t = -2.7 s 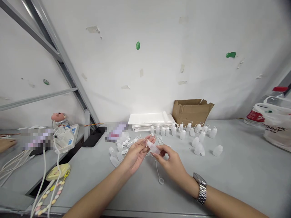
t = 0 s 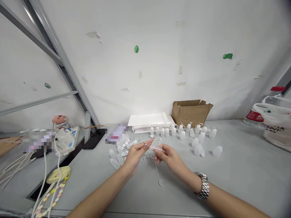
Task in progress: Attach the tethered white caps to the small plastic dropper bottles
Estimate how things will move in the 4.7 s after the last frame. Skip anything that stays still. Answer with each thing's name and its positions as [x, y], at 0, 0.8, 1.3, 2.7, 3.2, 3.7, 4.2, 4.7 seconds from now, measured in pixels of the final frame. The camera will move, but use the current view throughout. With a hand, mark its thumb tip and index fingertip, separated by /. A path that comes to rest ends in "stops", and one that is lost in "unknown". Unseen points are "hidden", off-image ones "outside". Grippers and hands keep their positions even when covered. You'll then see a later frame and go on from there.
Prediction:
small translucent dropper bottle: [156, 149] [155, 148] [152, 152] [156, 148] [155, 148] [153, 150] [150, 151] [150, 151]
left hand: [149, 144]/[154, 143] [151, 145]/[153, 144] [150, 144]/[154, 145] [152, 148]/[155, 154] [147, 141]/[151, 139] [150, 147]/[152, 145] [147, 142]/[147, 142] [148, 143]/[148, 142]
right hand: [154, 149]/[155, 152] [157, 151]/[154, 147] [154, 150]/[152, 161] [157, 146]/[158, 154] [155, 150]/[155, 155] [156, 147]/[156, 158] [154, 148]/[154, 157] [153, 150]/[152, 157]

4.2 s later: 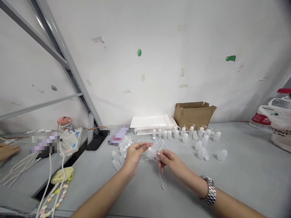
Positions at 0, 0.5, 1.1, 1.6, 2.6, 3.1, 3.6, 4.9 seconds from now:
small translucent dropper bottle: [153, 153] [153, 154] [154, 152] [154, 153] [162, 144] [163, 145] [160, 146] [159, 147]
white nozzle cap with tether: [150, 149] [150, 149] [150, 148] [150, 150] [156, 140] [157, 141] [154, 145] [154, 146]
left hand: [149, 145]/[150, 144] [150, 145]/[151, 144] [149, 144]/[149, 141] [149, 144]/[150, 142] [145, 139]/[151, 143] [156, 151]/[158, 151] [145, 140]/[147, 143] [146, 141]/[147, 136]
right hand: [157, 151]/[157, 159] [156, 152]/[155, 159] [156, 151]/[155, 156] [158, 148]/[156, 162] [163, 145]/[162, 147] [163, 147]/[163, 145] [163, 146]/[161, 152] [164, 149]/[161, 148]

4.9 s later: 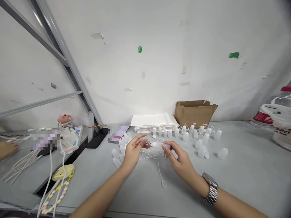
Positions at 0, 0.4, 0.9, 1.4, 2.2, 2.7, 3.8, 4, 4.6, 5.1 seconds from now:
small translucent dropper bottle: [160, 145] [158, 148] [164, 140] [162, 147] [160, 150] [162, 143] [158, 146] stops
white nozzle cap with tether: [154, 144] [152, 147] [157, 138] [154, 146] [153, 150] [155, 142] [152, 145] stops
left hand: [146, 139]/[147, 134] [145, 138]/[146, 135] [145, 139]/[146, 137] [153, 150]/[155, 141] [150, 146]/[154, 149] [142, 135]/[148, 137] [147, 141]/[148, 140] stops
right hand: [165, 147]/[161, 146] [164, 152]/[160, 148] [168, 142]/[166, 138] [164, 148]/[162, 143] [162, 152]/[158, 148] [166, 145]/[164, 143] [162, 150]/[161, 147] stops

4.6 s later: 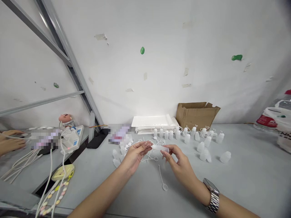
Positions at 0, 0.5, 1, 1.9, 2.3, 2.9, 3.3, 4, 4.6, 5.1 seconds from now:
small translucent dropper bottle: [160, 148] [160, 148] [160, 150] [160, 148] [160, 150] [179, 143] [229, 144] [217, 144] stops
white nozzle cap with tether: [154, 147] [154, 147] [154, 147] [154, 144] [153, 147] [169, 142] hidden hidden hidden hidden
small translucent dropper bottle: [225, 157] [225, 157] [225, 157] [225, 157] [225, 157] [225, 157] [225, 157] [226, 157] [203, 148] [158, 151]
thin white cap tether: hidden hidden hidden hidden hidden [154, 159] [154, 159] [152, 155] [157, 154] [150, 153]
left hand: [148, 143]/[150, 142] [148, 143]/[149, 142] [149, 143]/[150, 143] [147, 140]/[151, 142] [149, 143]/[152, 145] [152, 146]/[154, 143] [154, 149]/[154, 143] [157, 157]/[155, 154] [157, 155]/[156, 154] [150, 143]/[153, 143]
right hand: [164, 151]/[162, 150] [164, 151]/[162, 149] [163, 154]/[162, 150] [165, 146]/[164, 153] [162, 148]/[162, 153] [173, 145]/[175, 144] [217, 142]/[225, 149] [222, 157]/[227, 160] [202, 142]/[203, 146] [158, 154]/[158, 156]

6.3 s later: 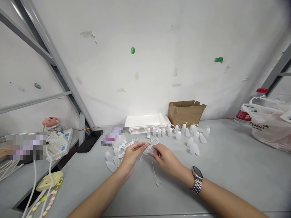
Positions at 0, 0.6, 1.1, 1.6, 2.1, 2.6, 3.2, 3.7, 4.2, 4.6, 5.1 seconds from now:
small translucent dropper bottle: [152, 150] [151, 150] [153, 150] [151, 148] [150, 151] [150, 147] [151, 145] [156, 140] [154, 142] [153, 143] [150, 146]
thin white cap tether: [143, 153] [147, 148] [147, 151] [147, 149] [146, 151] [144, 152] [152, 144] [154, 138] [152, 141] [151, 141] [147, 145]
white nozzle cap: hidden hidden hidden hidden hidden hidden hidden hidden [133, 147] [136, 146] [137, 143]
left hand: [147, 145]/[148, 144] [146, 144]/[151, 143] [148, 144]/[152, 147] [147, 144]/[154, 152] [145, 143]/[152, 147] [145, 142]/[149, 142] [146, 142]/[153, 146] [131, 144]/[132, 141] [131, 152]/[134, 151] [138, 149]/[137, 150] [139, 144]/[137, 144]
right hand: [152, 153]/[151, 153] [152, 155]/[148, 151] [152, 146]/[151, 157] [151, 148]/[153, 158] [152, 150]/[149, 158] [150, 148]/[149, 152] [154, 144]/[154, 153] [160, 138]/[157, 145] [158, 140]/[153, 145] [157, 141]/[155, 149] [153, 146]/[151, 143]

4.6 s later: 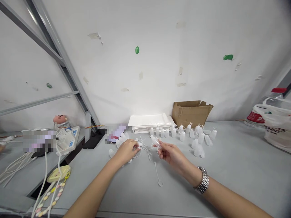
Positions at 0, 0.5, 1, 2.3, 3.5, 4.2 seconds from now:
small translucent dropper bottle: [156, 142] [153, 145] [153, 146] [153, 148] [153, 147] [154, 150]
thin white cap tether: [153, 141] [150, 144] [150, 145] [153, 148] stops
white nozzle cap: [139, 145] [140, 142] [145, 144] [147, 146] [147, 147] [148, 150]
left hand: [140, 148]/[139, 149] [141, 143]/[140, 144] [145, 145]/[146, 143] [147, 147]/[148, 144] [142, 147]/[148, 145] [144, 150]/[153, 149]
right hand: [160, 141]/[157, 149] [156, 146]/[153, 143] [155, 147]/[152, 144] [158, 142]/[156, 156] [157, 147]/[153, 147] [158, 142]/[157, 156]

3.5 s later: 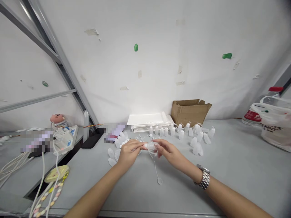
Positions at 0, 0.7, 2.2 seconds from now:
right hand: [156, 146]/[152, 146] [157, 141]/[157, 155] [156, 147]/[157, 147]

